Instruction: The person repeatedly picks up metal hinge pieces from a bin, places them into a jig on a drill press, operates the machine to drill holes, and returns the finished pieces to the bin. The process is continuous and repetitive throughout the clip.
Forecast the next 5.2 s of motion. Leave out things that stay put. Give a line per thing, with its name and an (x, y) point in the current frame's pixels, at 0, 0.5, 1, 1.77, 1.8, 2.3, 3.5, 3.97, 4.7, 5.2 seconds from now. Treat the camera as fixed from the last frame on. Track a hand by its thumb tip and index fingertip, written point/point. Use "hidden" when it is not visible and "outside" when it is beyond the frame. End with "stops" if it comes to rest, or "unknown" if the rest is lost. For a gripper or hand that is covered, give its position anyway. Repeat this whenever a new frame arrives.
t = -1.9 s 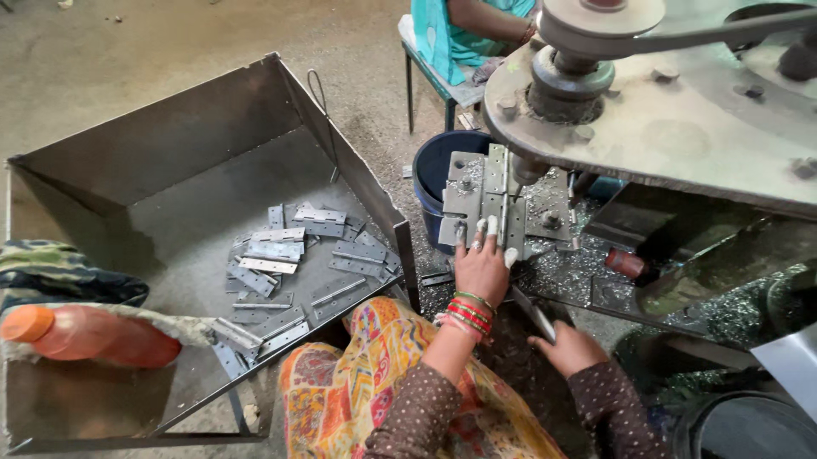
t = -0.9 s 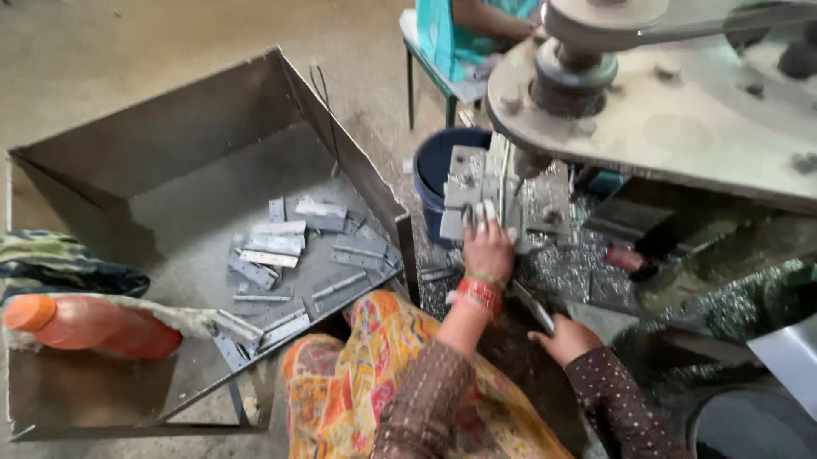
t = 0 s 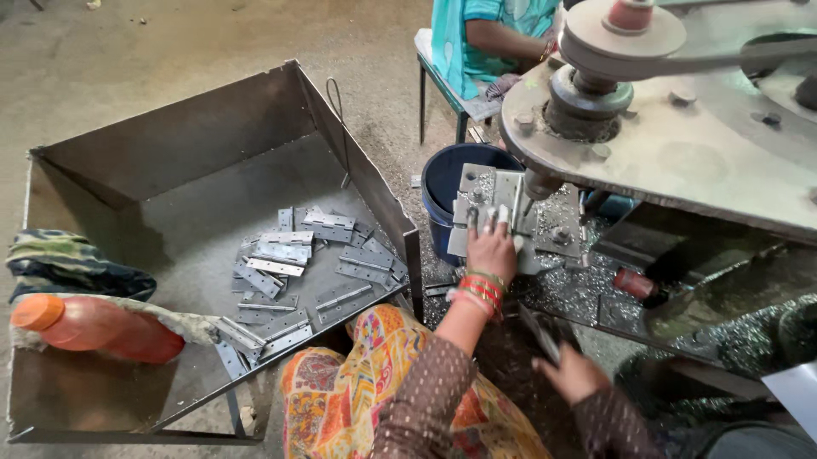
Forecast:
drill press feed lever: (545, 342) (541, 347) (540, 338) (542, 341) (542, 341) (538, 356) (546, 350) (569, 342) (568, 346) (544, 351)
steel butt hinge: (516, 200) (514, 193) (509, 271) (510, 244) (510, 242) (509, 235) (511, 197) (504, 198) stops
steel butt hinge: (240, 337) (240, 337) (240, 337) (240, 337) (240, 337) (240, 337) (240, 337) (240, 337) (270, 302) (478, 241)
left hand: (507, 243)/(505, 237) (509, 235)/(503, 231) (516, 283)/(513, 274) (520, 267)/(504, 248) (518, 264)/(504, 247) (507, 263)/(501, 246) (504, 236)/(504, 227) (391, 273)/(384, 258) (271, 316)/(257, 311) (470, 276)/(458, 253)
right hand: (536, 365)/(559, 361) (531, 368)/(556, 365) (533, 361)/(560, 360) (534, 363)/(560, 363) (534, 363)/(561, 364) (530, 376)/(551, 369) (534, 369)/(560, 366) (538, 345)/(559, 343) (542, 346)/(564, 345) (534, 371)/(559, 370)

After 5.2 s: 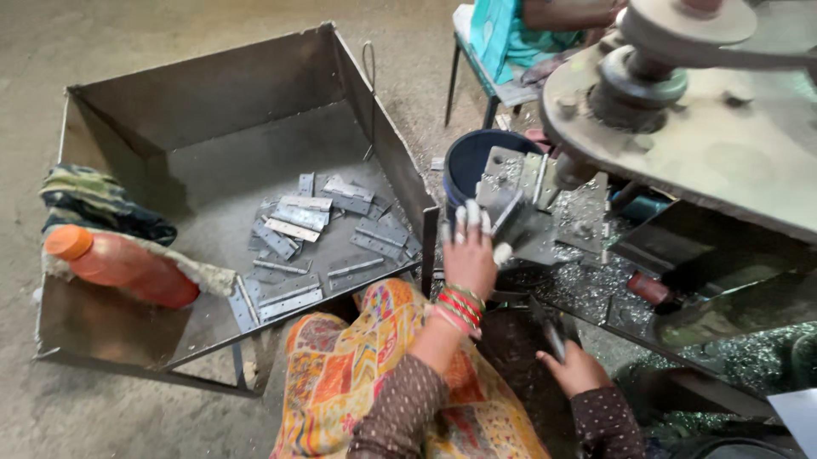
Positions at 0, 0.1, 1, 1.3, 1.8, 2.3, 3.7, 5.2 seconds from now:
drill press feed lever: (553, 337) (552, 334) (548, 330) (538, 348) (541, 352) (540, 348) (549, 330) (543, 345)
steel butt hinge: (507, 217) (522, 228) (531, 223) (532, 222) (532, 205) (540, 191) (509, 220) (534, 207)
left hand: (493, 252)/(483, 227) (516, 261)/(501, 240) (523, 255)/(516, 243) (521, 258)/(516, 243) (527, 241)/(520, 225) (529, 235)/(529, 228) (543, 244)/(542, 235) (536, 237)/(525, 228)
right hand: (540, 354)/(565, 357) (540, 353)/(566, 355) (537, 354)/(562, 358) (526, 361)/(551, 354) (528, 361)/(550, 363) (528, 364)/(550, 363) (539, 351)/(565, 356) (537, 354)/(558, 360)

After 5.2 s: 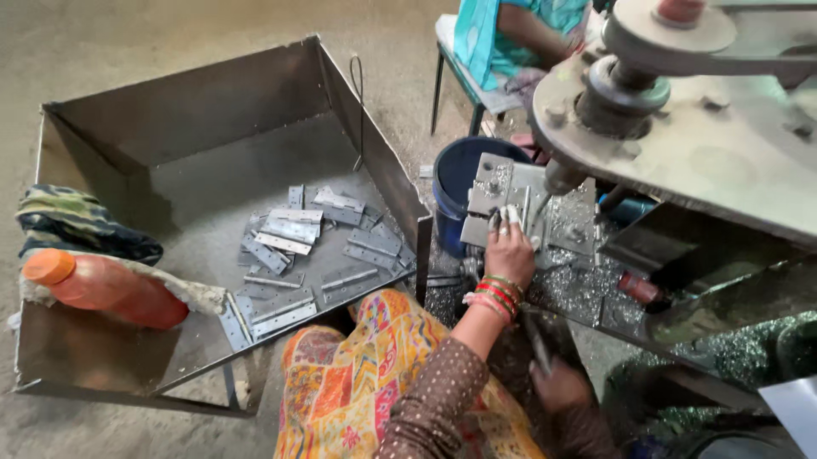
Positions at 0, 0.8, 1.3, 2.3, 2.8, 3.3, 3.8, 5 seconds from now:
drill press feed lever: (539, 349) (548, 334) (551, 342) (594, 333) (576, 334) (548, 339) (546, 338) (533, 357)
steel butt hinge: (525, 213) (530, 193) (530, 185) (530, 185) (530, 185) (530, 185) (530, 185) (530, 177)
steel butt hinge: (282, 314) (282, 314) (282, 314) (300, 299) (307, 299) (353, 259) (506, 238) (523, 228)
left hand: (527, 242)/(517, 234) (520, 242)/(517, 233) (476, 255)/(474, 245) (305, 311)/(294, 283) (300, 302)/(292, 288) (334, 265)/(325, 245) (511, 275)/(488, 249) (517, 265)/(512, 251)
right hand: (533, 359)/(554, 364) (532, 353)/(557, 357) (538, 355)/(544, 351) (565, 345)/(586, 342) (555, 349)/(591, 354) (540, 356)/(563, 360) (533, 354)/(560, 355) (523, 371)/(544, 365)

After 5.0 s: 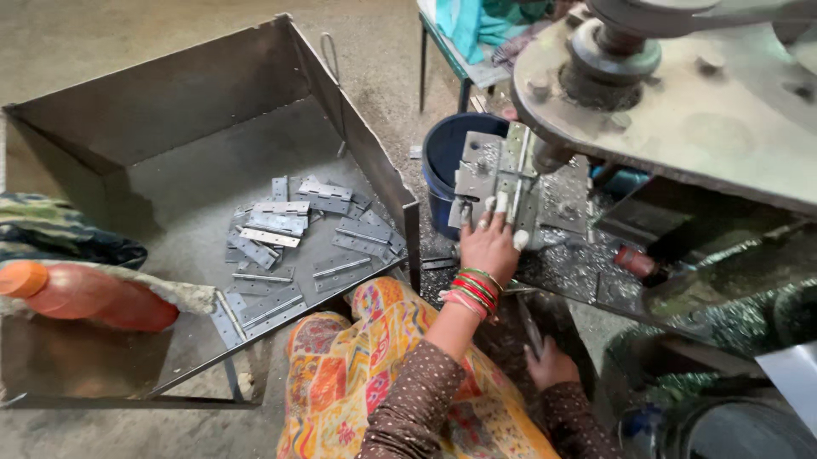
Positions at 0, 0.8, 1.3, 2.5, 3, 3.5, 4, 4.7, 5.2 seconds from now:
drill press feed lever: (532, 331) (543, 314) (541, 312) (539, 313) (538, 314) (539, 315) (534, 333) (538, 325) (537, 326)
steel butt hinge: (516, 204) (517, 192) (519, 184) (519, 231) (495, 215) (512, 222) (515, 210) (516, 208) (514, 196)
left hand: (512, 242)/(506, 228) (509, 232)/(504, 221) (511, 228)/(509, 222) (505, 268)/(508, 247) (524, 236)/(526, 226) (519, 254)/(502, 230) (513, 246)/(507, 224) (508, 242)/(504, 228) (510, 234)/(504, 222)

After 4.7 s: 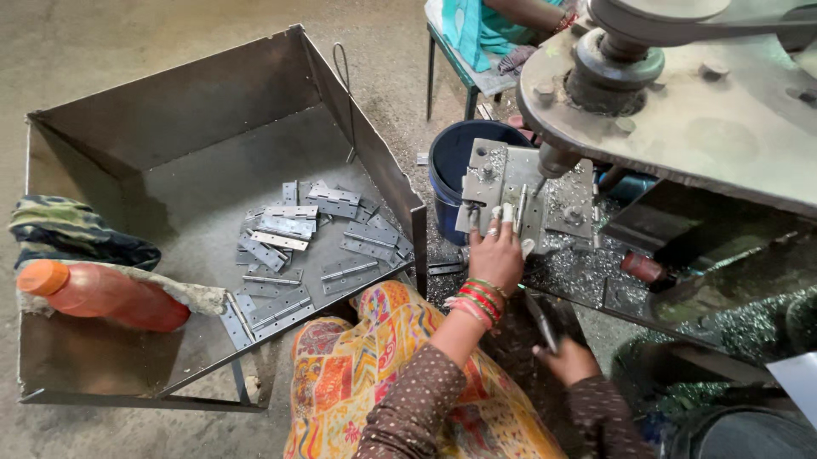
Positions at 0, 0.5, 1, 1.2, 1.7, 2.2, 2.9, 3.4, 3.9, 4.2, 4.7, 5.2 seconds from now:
drill press feed lever: (545, 329) (544, 330) (544, 331) (548, 323) (551, 325) (575, 324) (602, 341) (589, 338) (562, 331) (556, 326) stops
steel butt hinge: (522, 210) (521, 199) (521, 199) (527, 185) (527, 171) stops
steel butt hinge: (369, 241) (369, 241) (369, 241) (369, 241) (369, 241) (369, 241) (399, 245) (394, 250) (413, 218) (421, 213) (418, 211) (427, 217)
left hand: (514, 245)/(511, 231) (517, 236)/(511, 225) (516, 242)/(511, 234) (519, 228)/(516, 223) (516, 218)/(514, 213) (438, 243)/(431, 229) (387, 246)/(366, 219) (371, 244)/(367, 227) (381, 228)/(373, 209) (392, 226)/(386, 211) (390, 228)/(384, 218) (406, 235)/(403, 223)
right hand: (531, 346)/(555, 345) (533, 343)/(555, 343) (533, 345)/(556, 343) (537, 345)/(561, 346) (538, 345)/(564, 344) (556, 339)/(584, 346) (585, 358)/(604, 351) (572, 353)/(592, 356) (550, 344)/(573, 352) (544, 342)/(566, 345) stops

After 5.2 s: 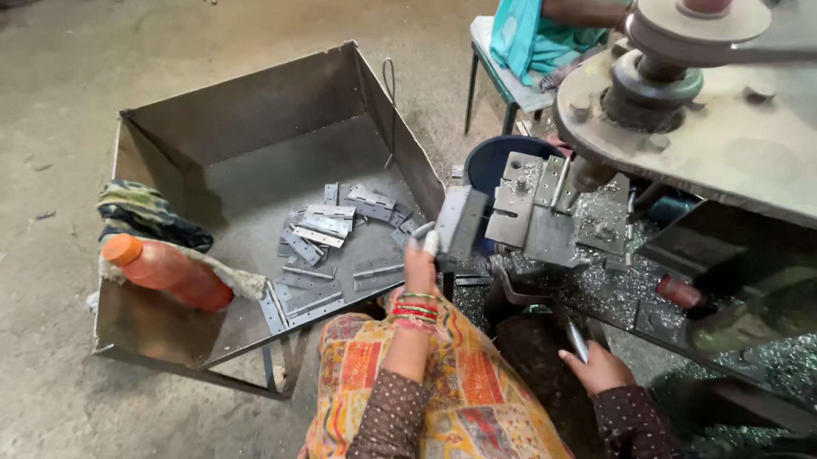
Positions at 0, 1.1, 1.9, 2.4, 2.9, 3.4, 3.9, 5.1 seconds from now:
drill press feed lever: (576, 337) (576, 334) (577, 321) (564, 350) (560, 353) (562, 354) (561, 354) (572, 339)
steel butt hinge: (458, 222) (548, 230) (552, 227) (553, 222) (552, 222) (552, 212) (551, 212) (558, 194)
left hand: (437, 237)/(435, 226) (551, 263)/(540, 242) (549, 256)/(541, 235) (551, 253)/(541, 235) (546, 262)/(540, 250) (547, 241)/(541, 228) (546, 250)/(538, 243) (543, 237)/(541, 236)
right hand: (563, 351)/(585, 358) (563, 351)/(593, 357) (563, 336)/(598, 340) (555, 366)/(580, 361) (551, 367)/(574, 364) (550, 365)/(572, 364) (549, 367)/(573, 369) (560, 361)/(589, 362)

